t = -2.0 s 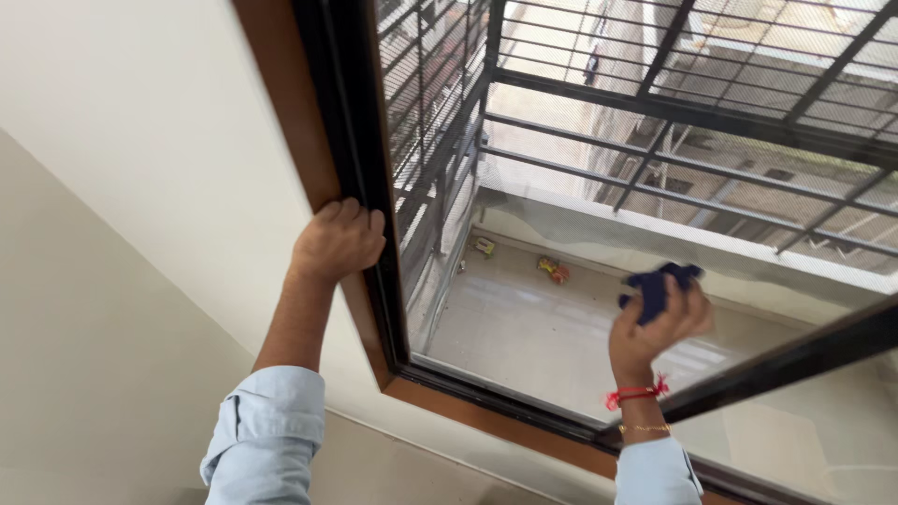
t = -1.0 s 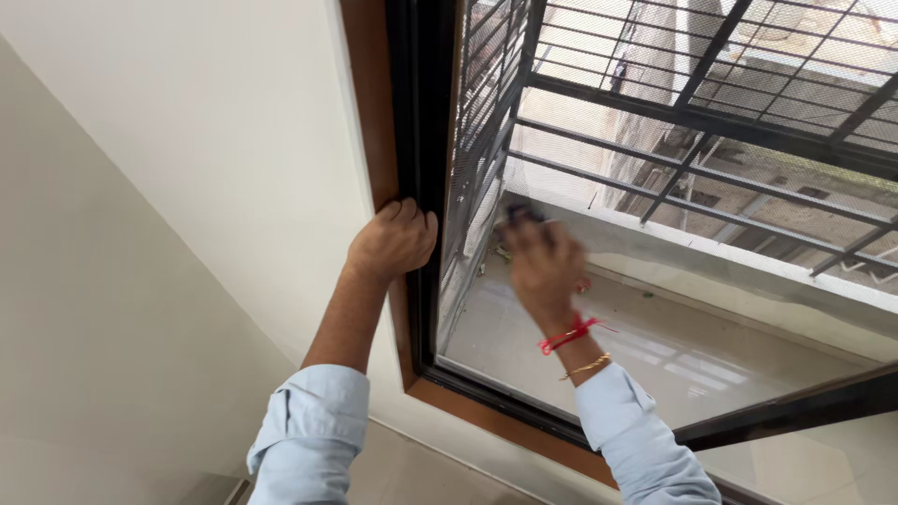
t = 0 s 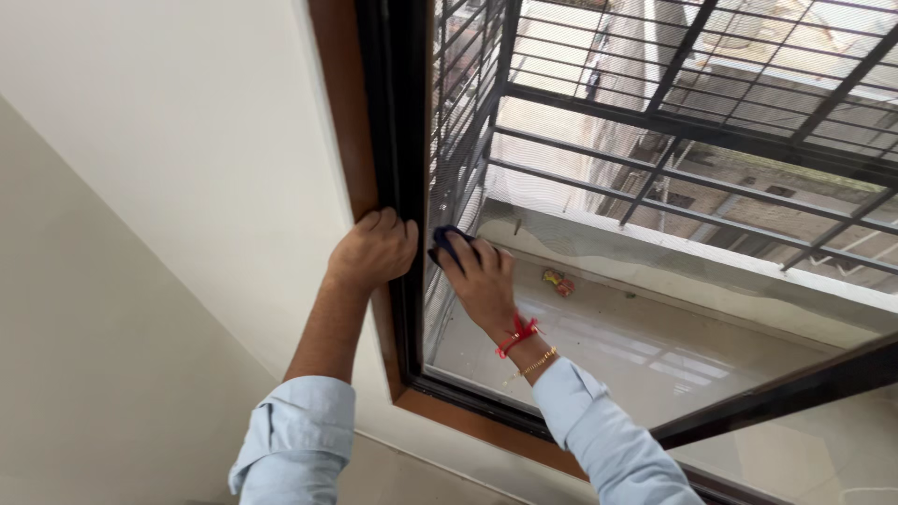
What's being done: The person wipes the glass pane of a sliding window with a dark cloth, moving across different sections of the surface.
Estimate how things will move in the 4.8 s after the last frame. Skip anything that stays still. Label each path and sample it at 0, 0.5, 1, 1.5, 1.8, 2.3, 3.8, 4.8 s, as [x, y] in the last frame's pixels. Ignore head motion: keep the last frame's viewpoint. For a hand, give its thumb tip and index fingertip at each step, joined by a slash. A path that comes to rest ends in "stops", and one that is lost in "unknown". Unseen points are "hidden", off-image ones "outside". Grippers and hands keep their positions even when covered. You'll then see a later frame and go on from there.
dark blue cloth: [449, 244] [533, 263] [543, 258] [523, 257] [572, 262] [552, 259] [525, 274] [550, 265]
left hand: [403, 232]/[391, 244] [397, 228]/[388, 243] [401, 233]/[393, 244] [398, 227]/[392, 236] [391, 225]/[385, 235] [540, 277]/[525, 246] [531, 279]/[517, 255] [590, 278]/[575, 258]
right hand: [454, 267]/[443, 248] [520, 279]/[524, 259] [537, 267]/[535, 252] [526, 278]/[527, 252] [565, 281]/[576, 255] [543, 288]/[559, 255] [776, 366]/[785, 345] [771, 355]/[821, 344]

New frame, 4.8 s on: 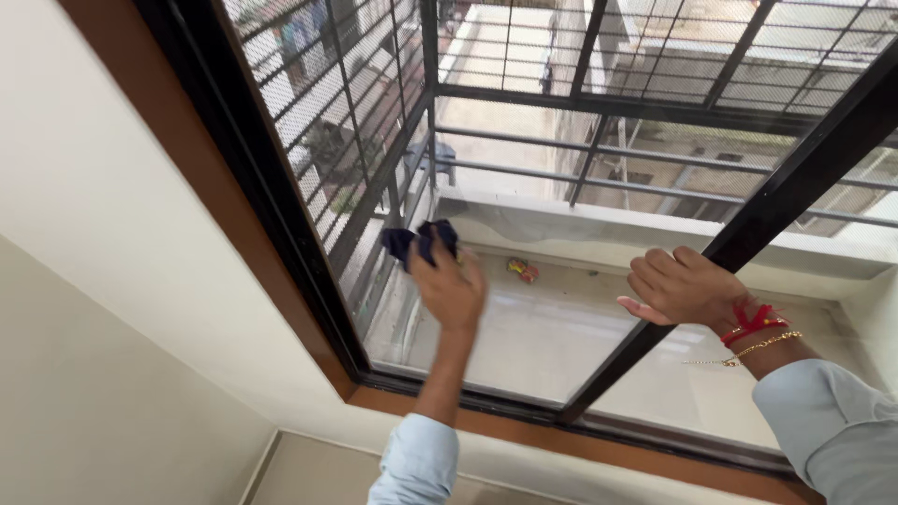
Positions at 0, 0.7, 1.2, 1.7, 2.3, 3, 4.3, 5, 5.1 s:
dark blue cloth: [420, 244] [455, 246] [447, 242] [467, 246] [507, 249] [525, 256] [567, 269] [604, 279] [603, 279]
left hand: [460, 251]/[439, 234] [474, 259]/[450, 234] [466, 248]/[437, 230] [474, 247]/[452, 227] [527, 256]/[526, 232] [544, 255]/[540, 232] [588, 267]/[588, 247] [627, 280]/[631, 269] [626, 281]/[630, 267]
right hand: [620, 296]/[658, 279] [619, 298]/[666, 286] [624, 303]/[669, 288] [629, 291]/[664, 284] [642, 287]/[664, 283] [655, 285]/[656, 284] [662, 283]/[660, 281] [663, 294]/[666, 287] [662, 296]/[666, 287]

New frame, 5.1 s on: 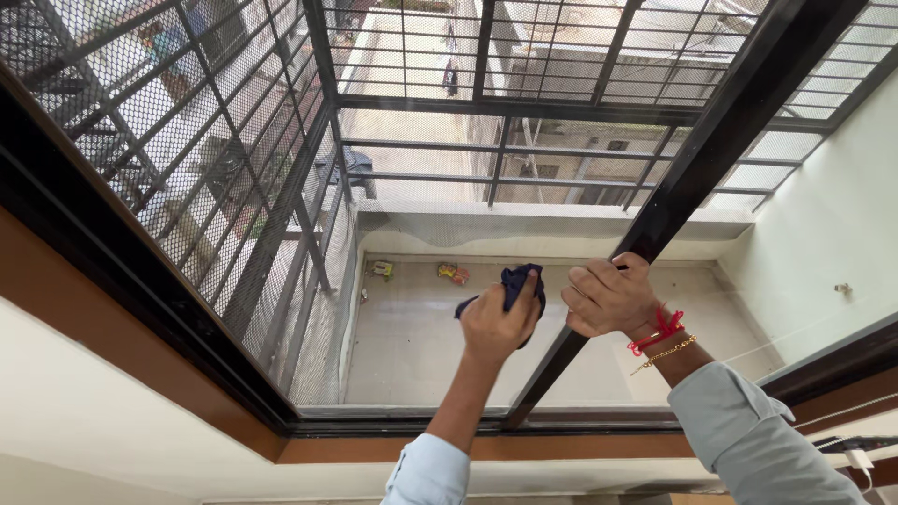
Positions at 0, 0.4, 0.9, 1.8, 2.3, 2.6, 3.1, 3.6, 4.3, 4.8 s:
dark blue cloth: [514, 292] [536, 284] [551, 278] [543, 290] [541, 288] [507, 292] [504, 291] [495, 287] [505, 291] [532, 295]
left hand: [535, 290]/[537, 277] [551, 293]/[549, 293] [574, 299]/[570, 292] [565, 303]/[562, 302] [561, 296]/[562, 296] [526, 292]/[527, 291] [521, 290]/[527, 277] [514, 297]/[511, 269] [254, 304]/[231, 277] [210, 298]/[184, 287]
right hand: [569, 300]/[571, 292] [572, 301]/[570, 289] [567, 301]/[566, 284] [566, 294]/[568, 279] [569, 292]/[573, 277] [568, 290]/[572, 281] [563, 287]/[570, 284] [501, 341]/[519, 281] [493, 307]/[505, 274] [509, 303]/[546, 281]

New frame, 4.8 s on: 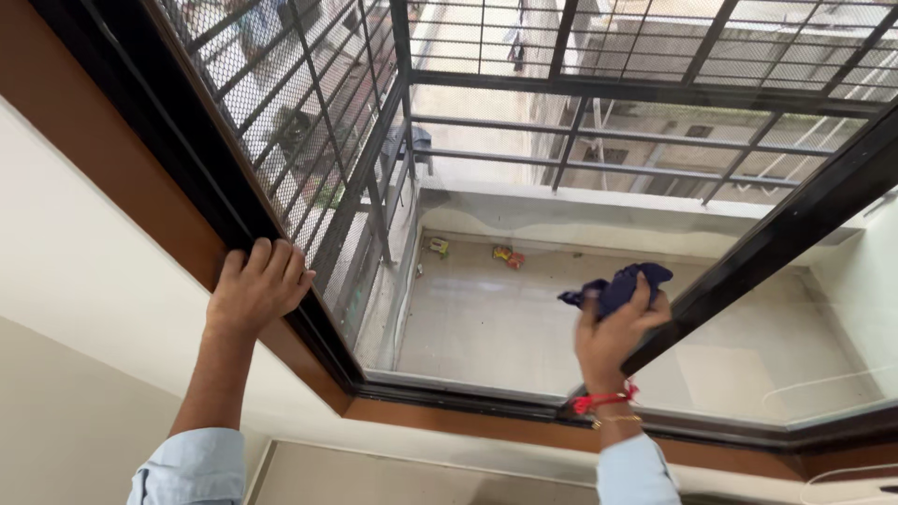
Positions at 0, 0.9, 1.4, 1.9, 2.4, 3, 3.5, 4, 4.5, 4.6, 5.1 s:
dark blue cloth: [620, 289] [549, 274] [514, 277] [563, 279] [549, 269] [467, 265] [385, 258] [372, 250] [348, 245] [351, 262] [407, 265]
left hand: [307, 265]/[286, 254] [304, 270]/[286, 252] [303, 269]/[284, 253] [300, 266]/[285, 251] [296, 264]/[286, 248] [293, 265]/[283, 251] [290, 272]/[276, 269] stops
right hand: [592, 295]/[639, 275] [529, 286]/[554, 261] [492, 295]/[522, 265] [535, 287]/[571, 263] [522, 285]/[548, 254] [452, 276]/[462, 251] [388, 280]/[367, 254] [365, 284]/[343, 261] [325, 271]/[316, 252] [327, 286]/[321, 273] [394, 283]/[380, 259]

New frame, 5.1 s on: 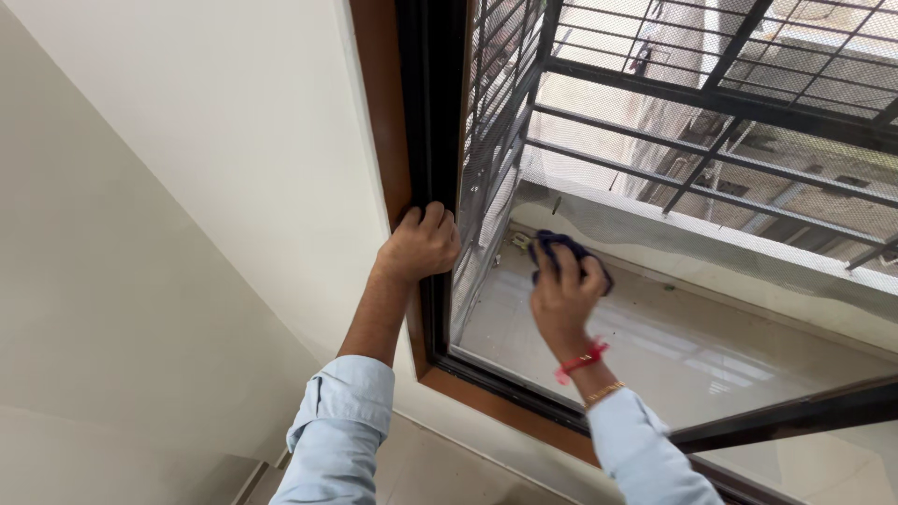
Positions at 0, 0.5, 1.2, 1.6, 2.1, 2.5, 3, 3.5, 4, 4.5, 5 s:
dark blue cloth: [565, 258] [548, 252] [590, 270] [575, 263] [587, 265] [652, 289] [576, 268] [626, 288] [633, 295] [605, 279] [603, 290]
left hand: [446, 234]/[433, 235] [442, 234]/[430, 235] [441, 233]/[428, 240] [443, 234]/[430, 242] [440, 233]/[429, 240] [438, 233]/[426, 240] [435, 231]/[424, 236] [471, 237]/[447, 239] [638, 310]/[616, 275] [607, 289]/[596, 258] [611, 285]/[583, 261]
right hand: [544, 272]/[539, 245] [539, 275]/[534, 247] [569, 291]/[572, 258] [563, 285]/[561, 261] [570, 287]/[567, 257] [621, 295]/[640, 270] [552, 286]/[560, 258] [601, 295]/[621, 270] [609, 337]/[640, 294] [714, 349]/[737, 326] [721, 369]/[740, 348]

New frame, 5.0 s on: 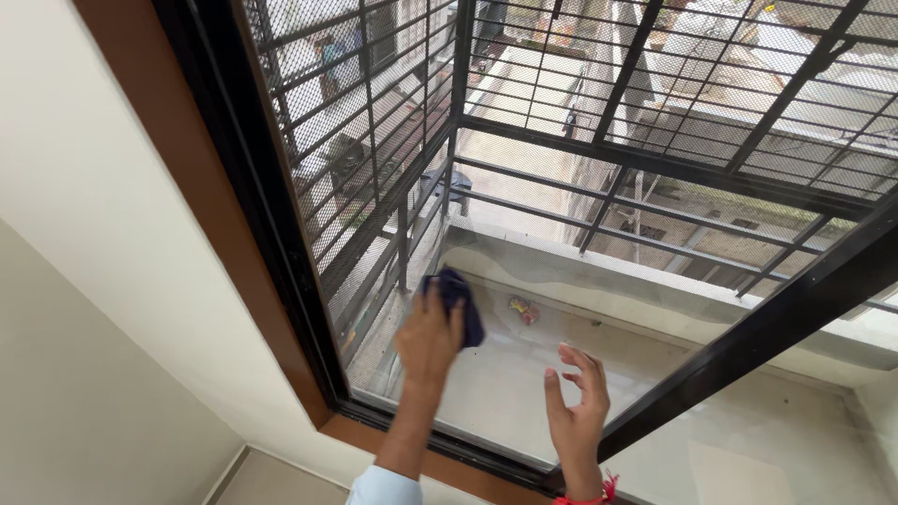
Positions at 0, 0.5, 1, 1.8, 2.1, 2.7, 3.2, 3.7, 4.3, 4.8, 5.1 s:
dark blue cloth: [453, 306] [495, 308] [496, 306] [529, 312] [548, 317] [628, 347] [645, 347] [660, 365] [660, 367] [571, 341] [599, 347]
left hand: [459, 301]/[434, 280] [495, 319]/[486, 291] [511, 314]/[493, 293] [544, 318]/[526, 300] [551, 335]/[543, 309] [644, 369]/[631, 340] [663, 363]/[641, 328] [664, 386]/[684, 359] [678, 386]/[688, 358] [584, 343]/[581, 325] [612, 355]/[613, 336]
right hand: [548, 370]/[560, 347] [545, 366]/[559, 344] [568, 372]/[581, 352] [584, 382]/[597, 363] [628, 393]/[641, 380] [645, 394]/[642, 391] [650, 410]/[662, 397] [654, 416]/[666, 397] [665, 419]/[672, 395] [649, 399]/[657, 391] [649, 395]/[652, 390]

